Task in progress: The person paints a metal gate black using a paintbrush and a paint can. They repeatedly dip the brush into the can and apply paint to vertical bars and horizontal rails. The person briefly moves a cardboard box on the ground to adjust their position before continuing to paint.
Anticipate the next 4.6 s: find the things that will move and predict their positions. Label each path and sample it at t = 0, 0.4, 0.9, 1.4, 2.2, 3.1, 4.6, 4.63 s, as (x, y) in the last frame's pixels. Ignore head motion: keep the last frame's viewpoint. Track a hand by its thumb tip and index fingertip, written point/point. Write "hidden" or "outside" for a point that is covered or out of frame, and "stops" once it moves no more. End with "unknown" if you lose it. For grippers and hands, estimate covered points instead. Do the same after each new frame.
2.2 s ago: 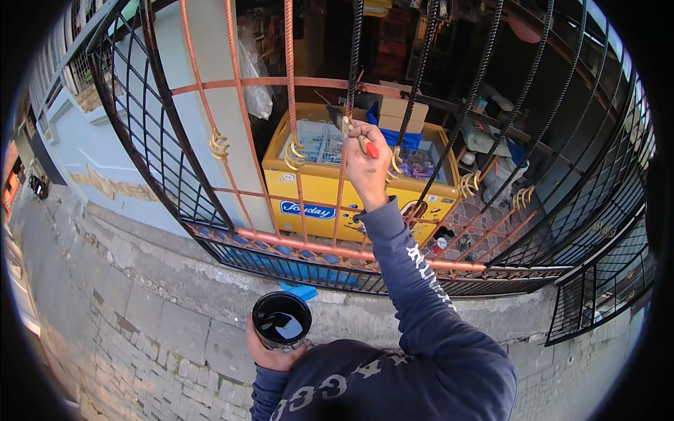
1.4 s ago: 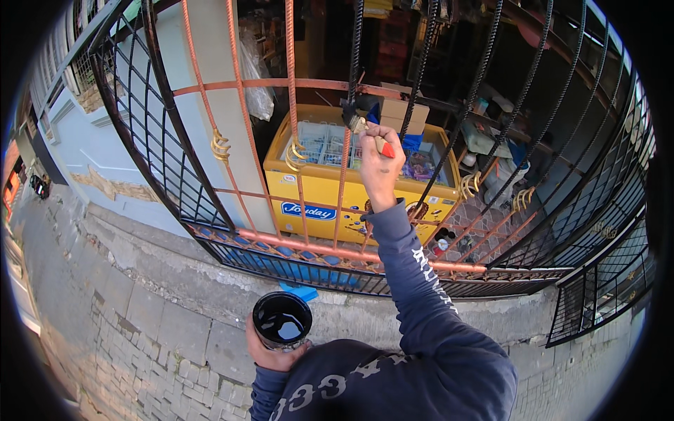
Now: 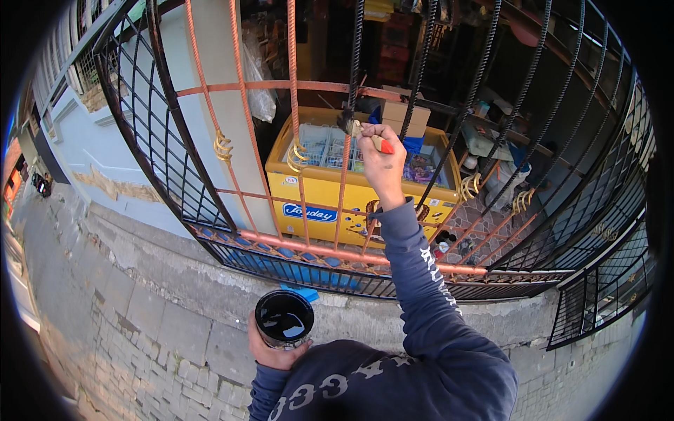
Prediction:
paintbrush with red-tipped wooden handle: (363, 132) (355, 180) (292, 299) (283, 300) (294, 288) (311, 274) (322, 281) (325, 279)
open can of black paint: (283, 319) (277, 301) (273, 303) (273, 309) (274, 307) (284, 298) (291, 303) (291, 302)
left hand: (309, 343)/(258, 308) (298, 325)/(246, 291) (288, 310)/(234, 288) (288, 316)/(236, 295) (293, 318)/(237, 295) (293, 316)/(249, 287) (299, 321)/(258, 290) (299, 321)/(258, 290)
right hand: (362, 134)/(366, 133) (379, 177)/(382, 168) (285, 309)/(287, 298) (282, 311)/(280, 298) (299, 299)/(291, 293) (307, 284)/(309, 271) (322, 287)/(319, 276) (324, 285)/(321, 274)

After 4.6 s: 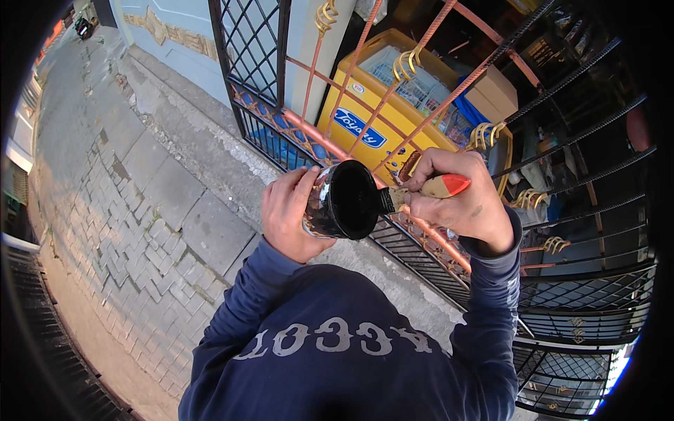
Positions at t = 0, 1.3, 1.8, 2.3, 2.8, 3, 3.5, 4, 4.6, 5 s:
paintbrush with red-tipped wooden handle: (416, 194) (508, 164) (514, 107) (501, 64) (516, 67) (491, 68) (490, 63) (513, 65) (514, 61) (515, 72)
open can of black paint: (340, 200) (357, 199) (338, 215) (343, 219) (340, 215) (340, 215) (337, 212) (337, 211) (333, 210) (331, 212)
left hand: (332, 225)/(314, 168) (351, 230)/(337, 166) (337, 247)/(321, 184) (343, 254)/(330, 191) (341, 252)/(327, 189) (340, 252)/(327, 189) (338, 250)/(323, 187) (338, 248)/(321, 185) (336, 248)/(318, 184) (333, 249)/(315, 186)
right hand: (411, 200)/(415, 186) (520, 183)/(521, 175) (498, 117)/(510, 106) (492, 69)/(498, 59) (493, 62)/(498, 53) (483, 73)/(487, 66) (481, 65)/(485, 60) (488, 54)/(493, 50) (488, 54)/(494, 49) (487, 64)/(491, 59)

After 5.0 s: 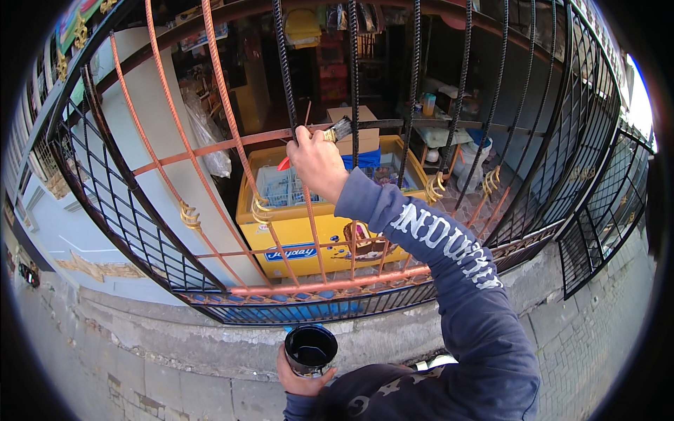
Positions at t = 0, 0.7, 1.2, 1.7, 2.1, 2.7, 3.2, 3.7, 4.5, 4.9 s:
paintbrush with red-tipped wooden handle: (324, 138) (333, 184) (342, 152) (338, 147) (339, 111) (331, 82) (325, 145) (343, 157) (338, 157) (335, 163)
open can of black paint: (310, 350) (312, 350) (312, 353) (312, 354) (312, 354) (311, 355) (305, 357) (300, 358) stops
left hand: (334, 370)/(284, 344) (334, 370)/(283, 342) (337, 373)/(285, 345) (338, 372)/(286, 345) (337, 372)/(285, 347) (339, 374)/(284, 351) (332, 374)/(278, 353) (328, 375)/(275, 353) stops
right hand: (302, 159)/(301, 151) (327, 199)/(324, 191) (329, 178)/(332, 167) (326, 179)/(330, 162) (331, 119)/(325, 113) (321, 85)/(326, 83) (332, 163)/(323, 153) (333, 189)/(327, 179) (328, 182)/(325, 179) (328, 175)/(335, 174)

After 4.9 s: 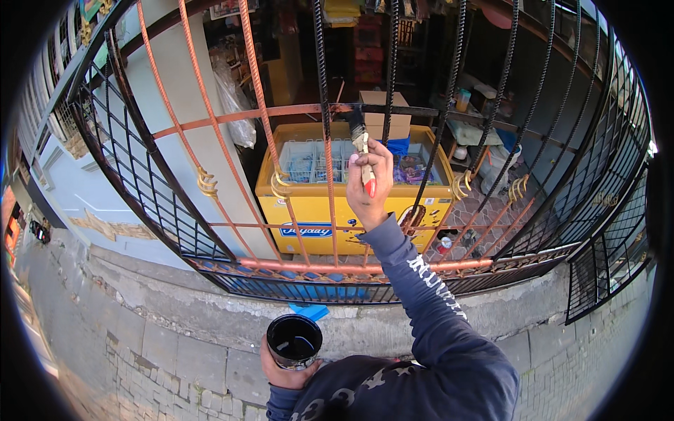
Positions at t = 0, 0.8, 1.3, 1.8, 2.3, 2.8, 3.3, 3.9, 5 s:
paintbrush with red-tipped wooden handle: (362, 145) (347, 144) (347, 143) (347, 139) (353, 130) (363, 104) (357, 138) (347, 133) (356, 165)
right hand: (354, 157)/(361, 157) (348, 154)/(354, 155) (349, 154)/(352, 154) (346, 148)/(348, 148) (357, 142)/(357, 137) (363, 120)/(364, 116) (356, 155)/(355, 150) (341, 167)/(337, 155) (357, 178)/(360, 176)

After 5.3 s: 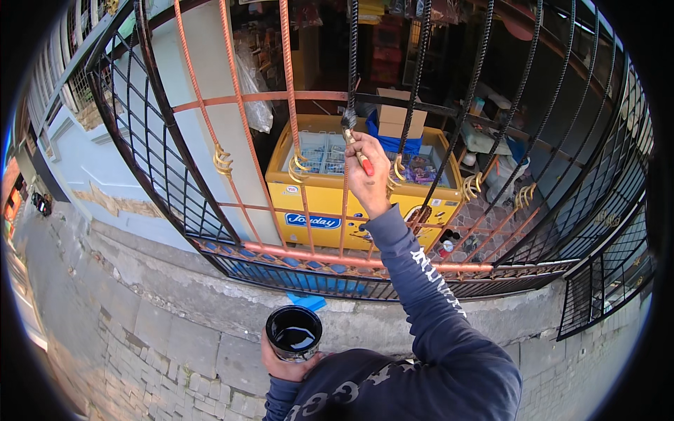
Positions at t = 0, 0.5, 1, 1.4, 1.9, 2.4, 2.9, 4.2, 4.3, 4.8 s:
paintbrush with red-tipped wooden handle: (353, 142) (347, 139) (349, 133) (331, 134) (330, 144) (329, 151) (329, 147) (337, 157) stops
right hand: (353, 156)/(355, 152) (344, 154)/(342, 148) (347, 153)/(344, 143) (327, 152)/(328, 144) (323, 158)/(323, 149) (321, 163)/(321, 155) (324, 161)/(323, 155) (331, 171)/(331, 166) stops

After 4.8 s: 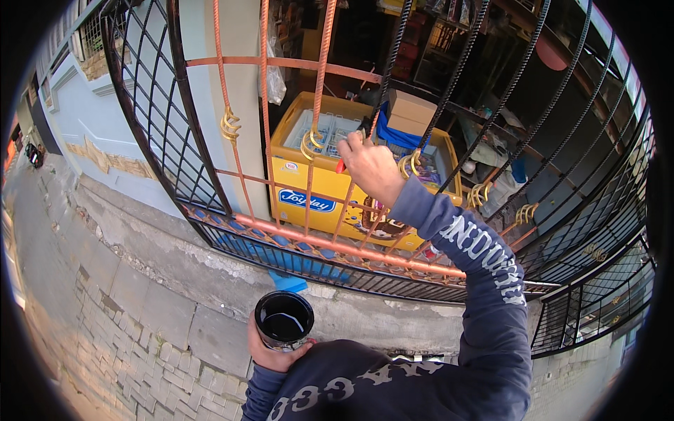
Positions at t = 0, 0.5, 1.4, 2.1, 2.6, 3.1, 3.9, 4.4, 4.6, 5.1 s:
paintbrush with red-tipped wooden handle: (357, 140) (349, 153) (370, 152) (364, 134) (369, 147) (368, 157) (364, 147) (340, 164) (354, 171) (348, 167)
open can of black paint: (283, 320) (287, 322) (302, 323) (312, 325) stops
left hand: (311, 345)/(264, 308) (310, 345)/(259, 309) (317, 349)/(268, 313) (325, 348)/(282, 311) (323, 347)/(278, 310) (326, 347)/(283, 311) (328, 349)/(283, 313) (326, 349)/(281, 313) stops
right hand: (350, 157)/(351, 151) (357, 171)/(355, 161) (375, 164)/(372, 160) (365, 136)/(364, 128) (371, 154)/(369, 153) (376, 183)/(370, 181) (359, 183)/(361, 174) (338, 188)/(338, 178) (346, 197)/(351, 188) (342, 190)/(345, 185)

